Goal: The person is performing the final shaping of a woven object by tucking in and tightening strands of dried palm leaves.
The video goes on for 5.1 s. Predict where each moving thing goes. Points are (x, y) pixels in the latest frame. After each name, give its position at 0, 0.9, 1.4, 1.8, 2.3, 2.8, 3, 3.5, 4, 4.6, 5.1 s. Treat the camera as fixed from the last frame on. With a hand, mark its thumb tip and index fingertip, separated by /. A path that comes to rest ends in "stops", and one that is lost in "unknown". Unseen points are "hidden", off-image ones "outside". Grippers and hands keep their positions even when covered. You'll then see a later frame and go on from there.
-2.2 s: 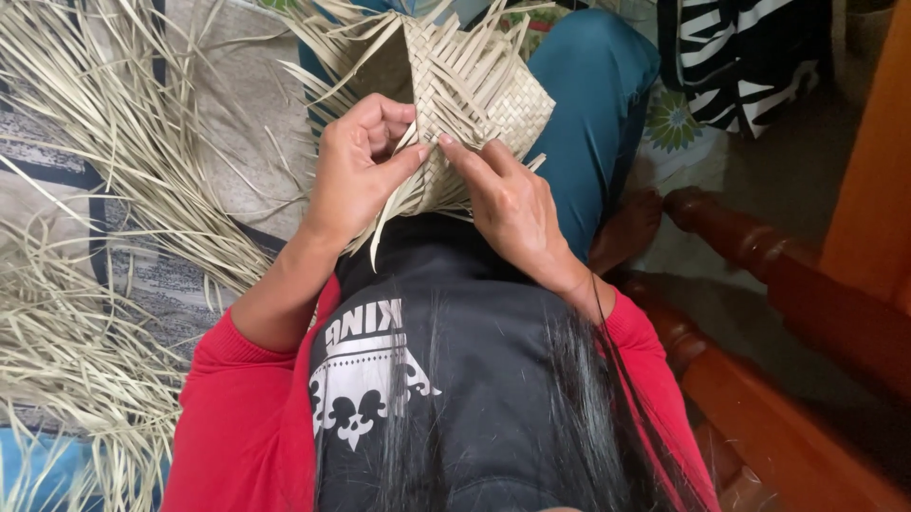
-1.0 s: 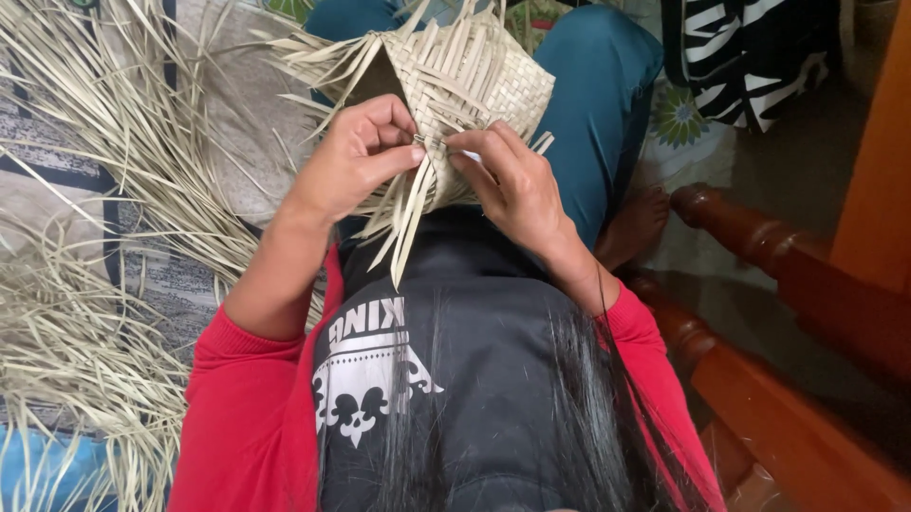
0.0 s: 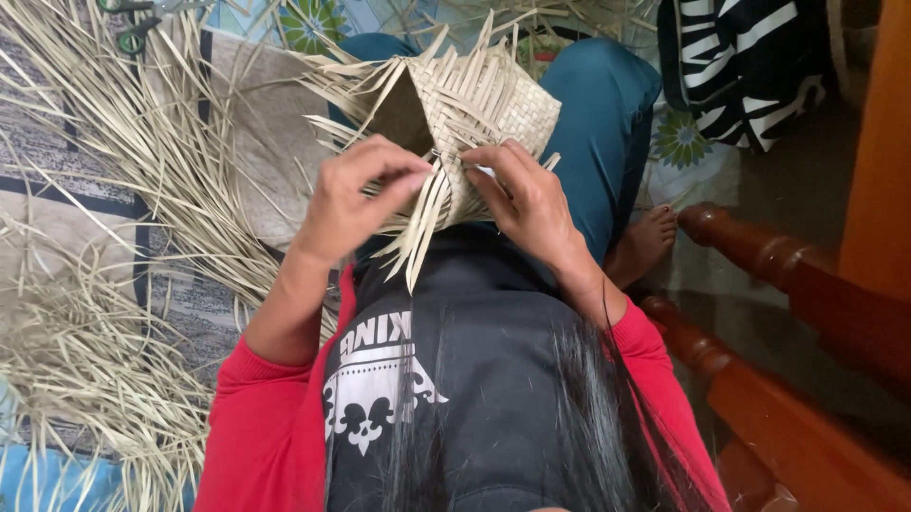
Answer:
woven palm-leaf basket: (458, 125) (458, 125) (452, 124) (450, 125) (456, 120) (437, 114) (440, 114) (449, 113) (452, 114) (451, 108) (446, 119)
left hand: (423, 181)/(426, 172) (432, 156)/(430, 149) (426, 130)/(414, 157) (417, 171)/(410, 169) (425, 168)/(415, 164) (392, 137)/(397, 135) (401, 141)/(401, 141) (421, 145)/(421, 137) (429, 166)/(416, 146) (431, 161)/(420, 146) (427, 166)/(440, 142)
right hand: (471, 169)/(460, 154) (469, 171)/(459, 152) (457, 181)/(441, 169) (464, 181)/(436, 173) (483, 197)/(450, 169) (501, 203)/(459, 171) (518, 211)/(473, 179) (494, 201)/(456, 174) (488, 203)/(449, 175) (491, 193)/(452, 161) (481, 192)/(449, 166)

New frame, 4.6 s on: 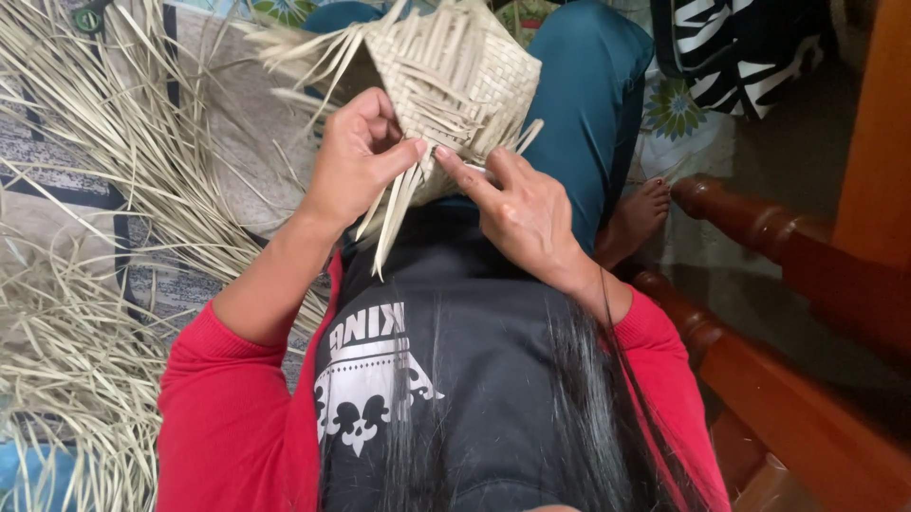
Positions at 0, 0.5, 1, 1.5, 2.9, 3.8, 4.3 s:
woven palm-leaf basket: (438, 91) (433, 103) (430, 110) (438, 111) (437, 108) (444, 111) (444, 110)
left hand: (418, 148)/(406, 133) (415, 154)/(428, 128) (431, 167)/(422, 138) (408, 147)/(416, 148) (392, 151)/(406, 118) (419, 153)/(422, 153) (417, 152)/(412, 142)
right hand: (483, 182)/(441, 149) (472, 180)/(438, 154) (465, 174)/(430, 157) (479, 179)/(438, 157) (468, 160)/(447, 139) (465, 166)/(445, 150) (463, 167)/(436, 155)

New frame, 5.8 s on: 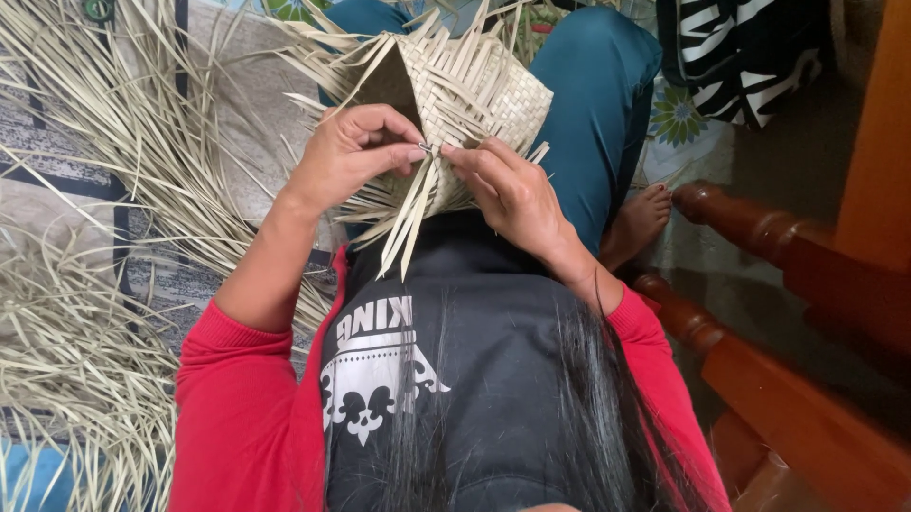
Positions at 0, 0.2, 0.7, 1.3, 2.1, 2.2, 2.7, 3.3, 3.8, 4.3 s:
left hand: (418, 156)/(419, 147) (418, 162)/(416, 151) (420, 154)/(418, 144) (437, 168)/(431, 162) (436, 159)/(424, 102) (463, 162)/(454, 88) (425, 156)/(438, 137) (422, 146)/(434, 130) (429, 153)/(433, 133) (433, 148)/(429, 117)
right hand: (459, 168)/(443, 153) (459, 167)/(443, 152) (458, 167)/(444, 152) (464, 169)/(450, 159) (488, 189)/(471, 168) (492, 185)/(468, 165) (501, 194)/(454, 169) (546, 195)/(544, 160) (491, 190)/(452, 160) (483, 185)/(450, 148)

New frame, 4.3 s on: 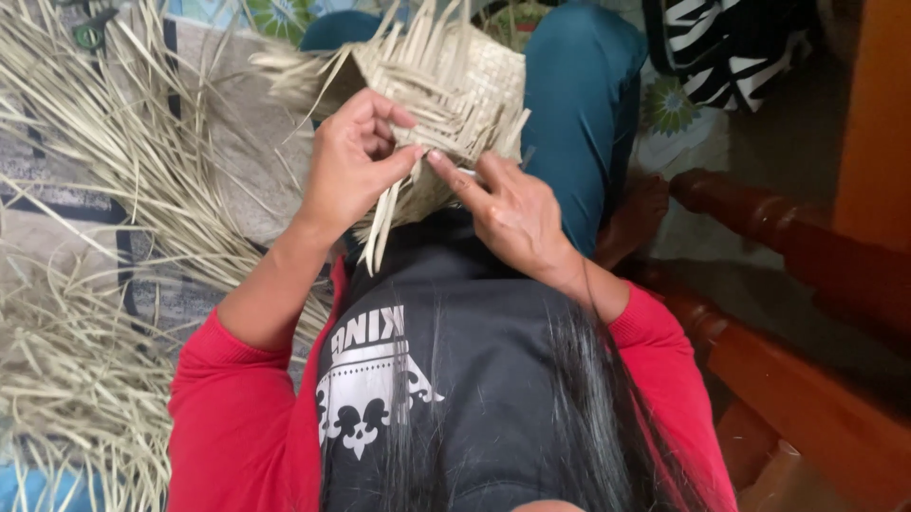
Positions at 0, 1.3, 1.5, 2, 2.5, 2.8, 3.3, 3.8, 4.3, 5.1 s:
woven palm-leaf basket: (430, 108) (458, 107) (466, 105) (467, 99) (474, 7) (474, 40) (445, 109) (471, 78) (467, 83) (463, 85)
left hand: (416, 156)/(409, 126) (420, 175)/(436, 126) (433, 173)/(453, 123) (440, 155)/(458, 145) (442, 153)/(438, 154) (426, 151)/(433, 151) (443, 136)/(450, 129) (452, 114)/(451, 124) (436, 127)/(430, 135) (425, 132)/(428, 137)
right hand: (469, 189)/(432, 155) (474, 172)/(442, 162) (479, 182)/(459, 158) (496, 159)/(487, 138) (524, 144)/(501, 110) (482, 129)/(462, 121) (487, 144)/(472, 121) (502, 136)/(481, 124) (492, 140)/(458, 130) (498, 143)/(460, 131)

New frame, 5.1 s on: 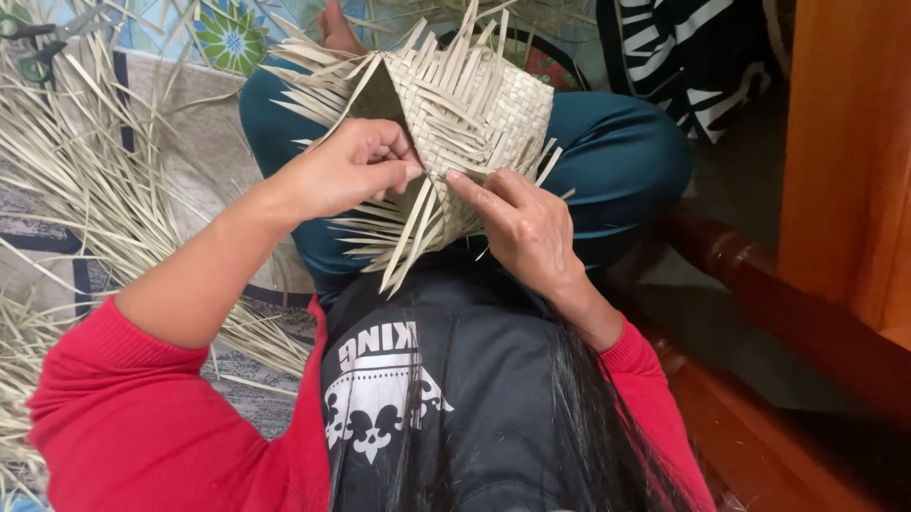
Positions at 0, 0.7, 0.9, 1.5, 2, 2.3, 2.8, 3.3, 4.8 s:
woven palm-leaf basket: (450, 134) (463, 134) (465, 133) (455, 133) (447, 130) (447, 129) (432, 128) (423, 121) (432, 121)
left hand: (409, 173)/(411, 177) (432, 184)/(437, 178) (441, 190)/(438, 183) (434, 177)/(430, 150) (443, 184)/(438, 181) (430, 180)/(387, 136) (426, 174)/(416, 169) (405, 149)/(395, 150) (425, 182)/(410, 161)
right hand: (482, 191)/(447, 179) (479, 195)/(467, 177) (478, 194)/(472, 177) (473, 193)/(465, 179) (468, 187)/(453, 174) (472, 202)/(461, 185) (478, 196)/(438, 178) (530, 213)/(480, 190) (480, 210)/(439, 185)

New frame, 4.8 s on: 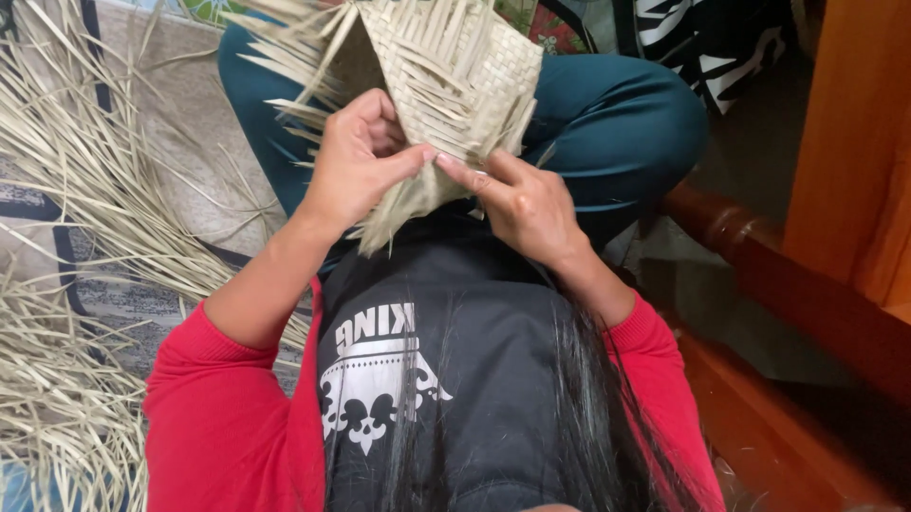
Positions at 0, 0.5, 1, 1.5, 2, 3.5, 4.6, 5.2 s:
woven palm-leaf basket: (434, 88) (437, 88) (441, 92) (440, 86) (436, 88) (441, 98) (451, 97) (447, 93)
left hand: (426, 156)/(410, 133) (423, 158)/(419, 130) (433, 161)/(421, 140) (430, 151)/(424, 136) (422, 149)/(429, 128) (428, 140)/(416, 146) (430, 152)/(433, 150) (413, 93)/(423, 138)
right hand: (485, 187)/(441, 160) (488, 190)/(451, 160) (485, 191)/(447, 160) (472, 175)/(442, 155) (465, 176)/(442, 153) (461, 170)/(447, 169) (474, 159)/(469, 156) (469, 160)/(461, 160)

